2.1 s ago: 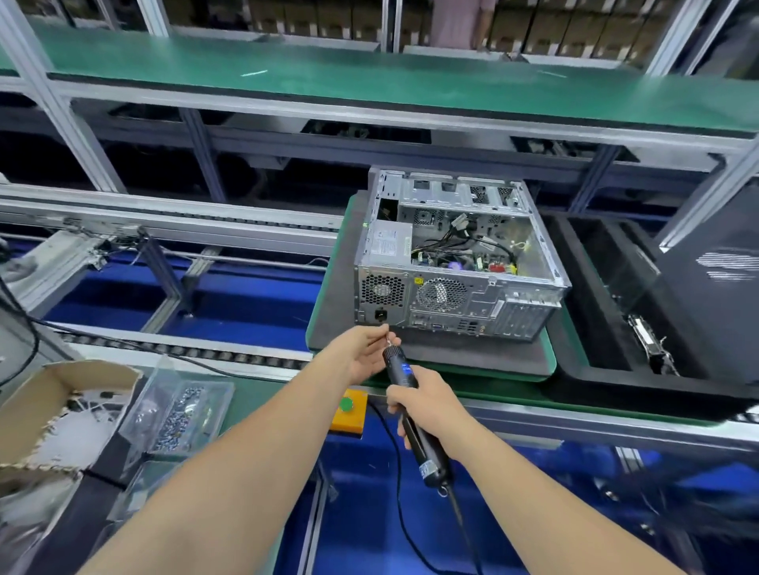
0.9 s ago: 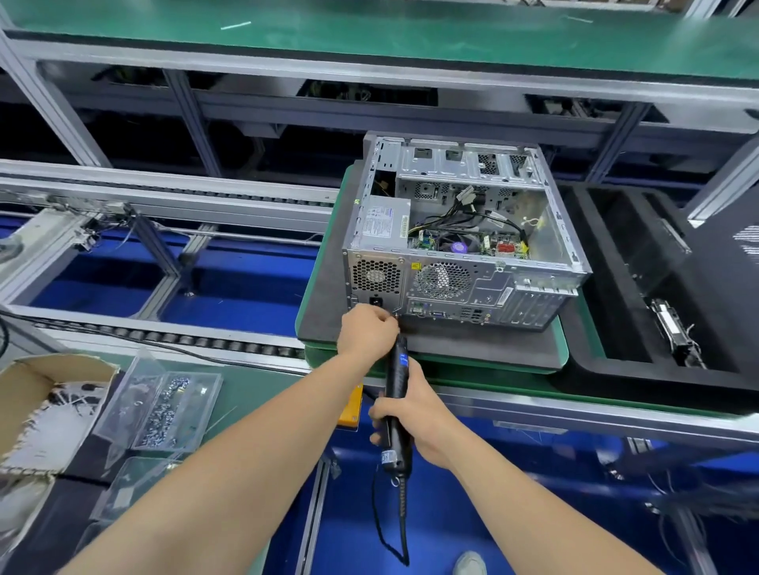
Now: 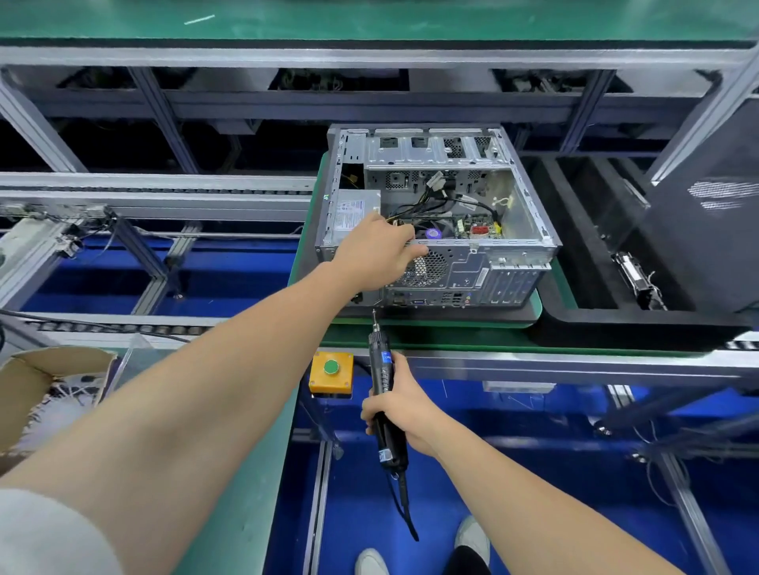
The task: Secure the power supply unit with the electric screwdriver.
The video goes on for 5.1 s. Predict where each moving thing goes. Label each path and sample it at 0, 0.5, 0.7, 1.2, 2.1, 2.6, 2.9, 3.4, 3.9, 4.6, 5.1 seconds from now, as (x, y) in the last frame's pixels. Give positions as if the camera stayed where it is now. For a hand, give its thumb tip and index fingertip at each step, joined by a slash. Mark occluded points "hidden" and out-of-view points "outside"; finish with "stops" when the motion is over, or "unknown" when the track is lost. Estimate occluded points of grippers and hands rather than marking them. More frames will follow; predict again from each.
black electric screwdriver: (385, 398) (383, 411) (386, 407) (387, 406) (384, 400) (378, 400) (378, 399) (376, 398) (379, 399) (375, 388) (374, 385)
left hand: (424, 241)/(400, 250) (333, 305)/(335, 306) (368, 330)/(381, 336) (382, 322)/(388, 323) (376, 325)/(386, 326) (372, 323)/(385, 324) (372, 321)/(383, 322) (318, 252)/(327, 259) (397, 210)/(382, 224) (380, 232)/(362, 237) (384, 231)/(370, 237)
right hand: (363, 420)/(375, 356) (364, 432)/(373, 370) (366, 432)/(373, 368) (365, 425)/(375, 359) (364, 416)/(371, 355) (356, 413)/(365, 360) (354, 413)/(363, 359) (350, 407)/(365, 359) (352, 392)/(366, 360) (344, 405)/(365, 357) (349, 411)/(368, 346)

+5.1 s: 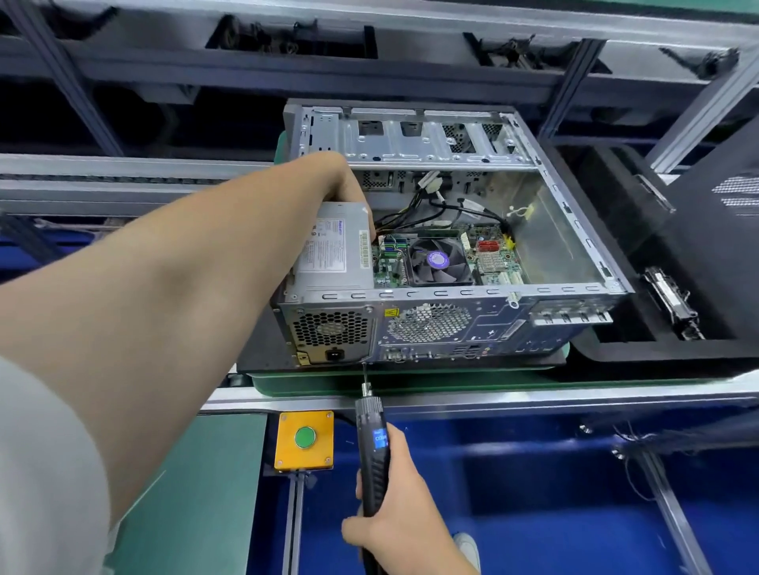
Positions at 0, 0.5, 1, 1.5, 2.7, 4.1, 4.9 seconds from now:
black electric screwdriver: (374, 484) (383, 490) (456, 502) (736, 305) (656, 239) (667, 260) (756, 253)
left hand: (370, 245)/(350, 251) (369, 244)/(347, 248) (406, 205)/(383, 231) (737, 204)/(738, 241) (546, 260)/(550, 256) (589, 270)/(588, 271) (700, 100)/(705, 119)
right hand: (339, 532)/(360, 420) (353, 498)/(370, 432) (414, 458)/(435, 440) (739, 260)/(737, 232) (642, 211)/(643, 215) (657, 227)/(652, 232) (739, 205)/(745, 214)

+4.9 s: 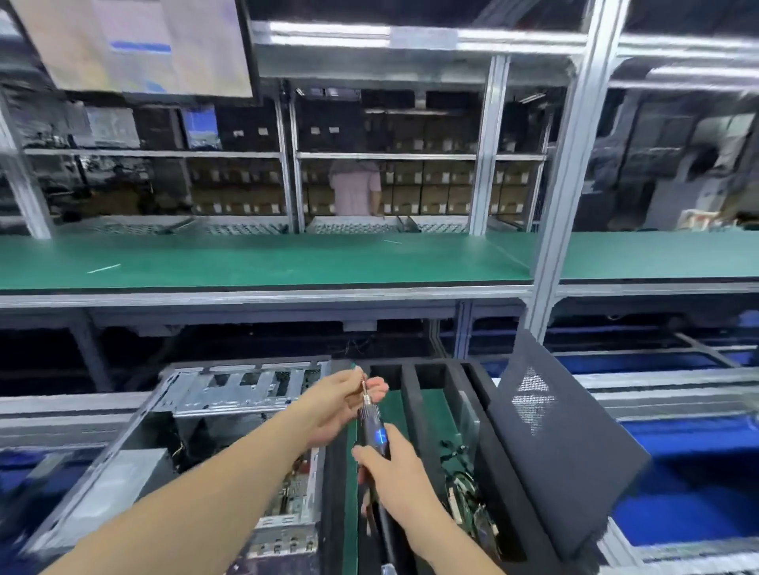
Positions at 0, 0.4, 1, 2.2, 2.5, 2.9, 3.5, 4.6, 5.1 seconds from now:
black electric screwdriver: (378, 484) outside outside outside outside outside outside outside outside
small screw: (362, 378) (275, 418) (153, 520) outside outside outside outside outside outside
left hand: (363, 371)/(374, 380) (274, 414)/(291, 427) (152, 506)/(170, 522) outside outside outside outside outside outside
right hand: (360, 447)/(369, 453) (238, 520)/(247, 505) outside outside outside outside outside outside outside

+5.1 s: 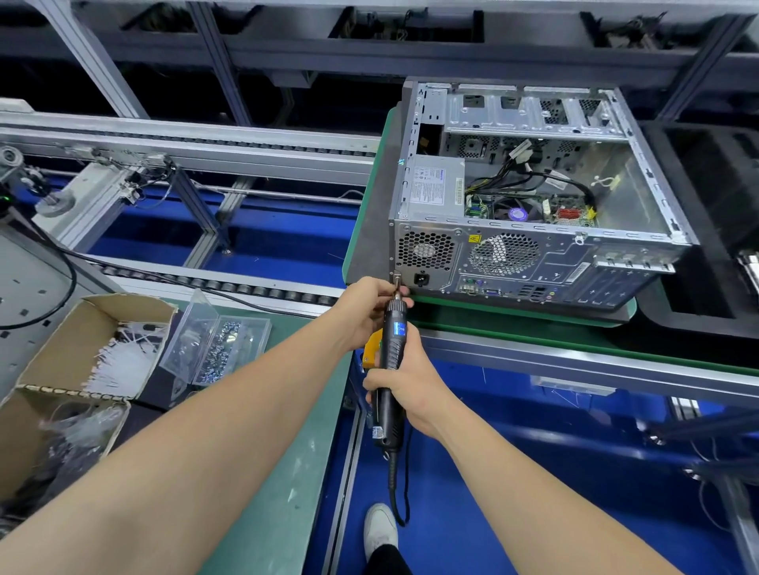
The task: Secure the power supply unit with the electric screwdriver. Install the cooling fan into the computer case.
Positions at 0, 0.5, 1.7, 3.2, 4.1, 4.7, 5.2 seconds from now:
black electric screwdriver: (390, 372) (401, 377) (631, 310) (285, 421) hidden hidden hidden
left hand: (395, 293)/(409, 294) (397, 296)/(414, 299) (704, 214)/(684, 245) (286, 397)/(273, 369) (715, 173)/(752, 169) outside outside
right hand: (361, 387)/(376, 332) (370, 364)/(385, 337) (670, 247)/(630, 245) (303, 402)/(293, 385) (752, 178)/(728, 184) outside outside

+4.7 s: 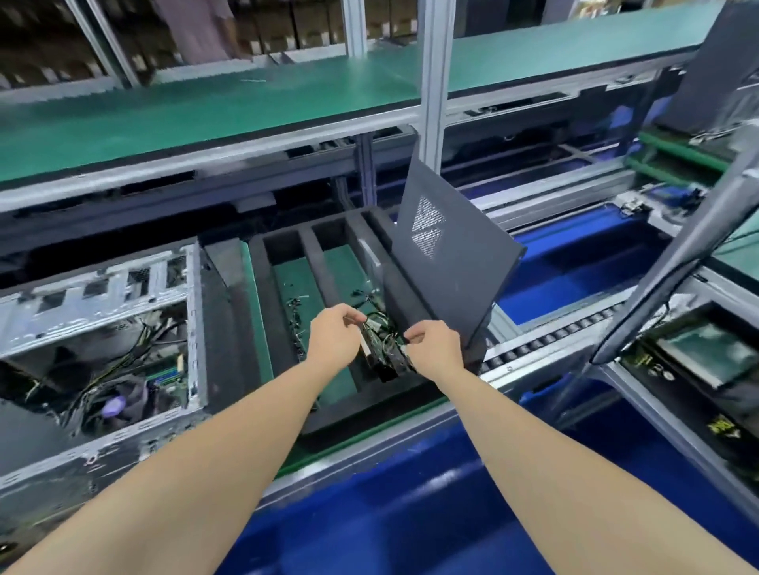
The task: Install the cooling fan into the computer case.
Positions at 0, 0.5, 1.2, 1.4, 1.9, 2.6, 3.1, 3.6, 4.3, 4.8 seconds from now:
black cooling fan with cable: (389, 338) (391, 318) (229, 244) (121, 282) (19, 326) (28, 344) (57, 410) (74, 413) (107, 423) (104, 425)
left hand: (342, 328)/(364, 321) (358, 303)/(378, 300) (213, 234)/(221, 232) (92, 279)/(109, 265) (5, 323)/(29, 338) (2, 322)/(24, 305) (56, 386)/(45, 391) (67, 390)/(65, 393) (95, 389)/(81, 400) (96, 383)/(75, 394)
right hand: (412, 348)/(406, 339) (414, 305)/(406, 310) (306, 211)/(298, 214) (205, 214)/(194, 217) (95, 244)/(103, 243) (129, 338)/(140, 338) (125, 391)/(129, 397) (148, 395)/(145, 396) (178, 409)/(184, 397) (179, 425)/(178, 417)

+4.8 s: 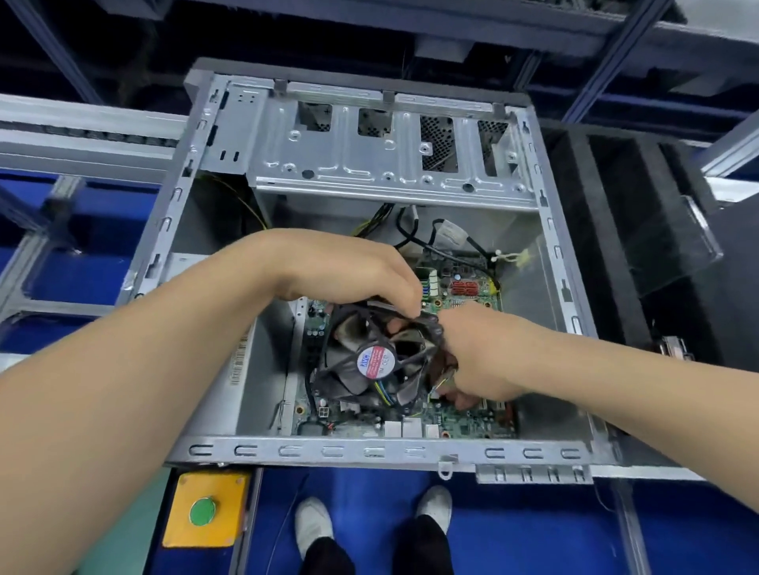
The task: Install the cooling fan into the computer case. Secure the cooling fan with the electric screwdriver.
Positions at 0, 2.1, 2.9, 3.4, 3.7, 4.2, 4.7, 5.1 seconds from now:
black cooling fan with cable: (376, 359) hidden (366, 378) (342, 407) (335, 395) hidden hidden hidden

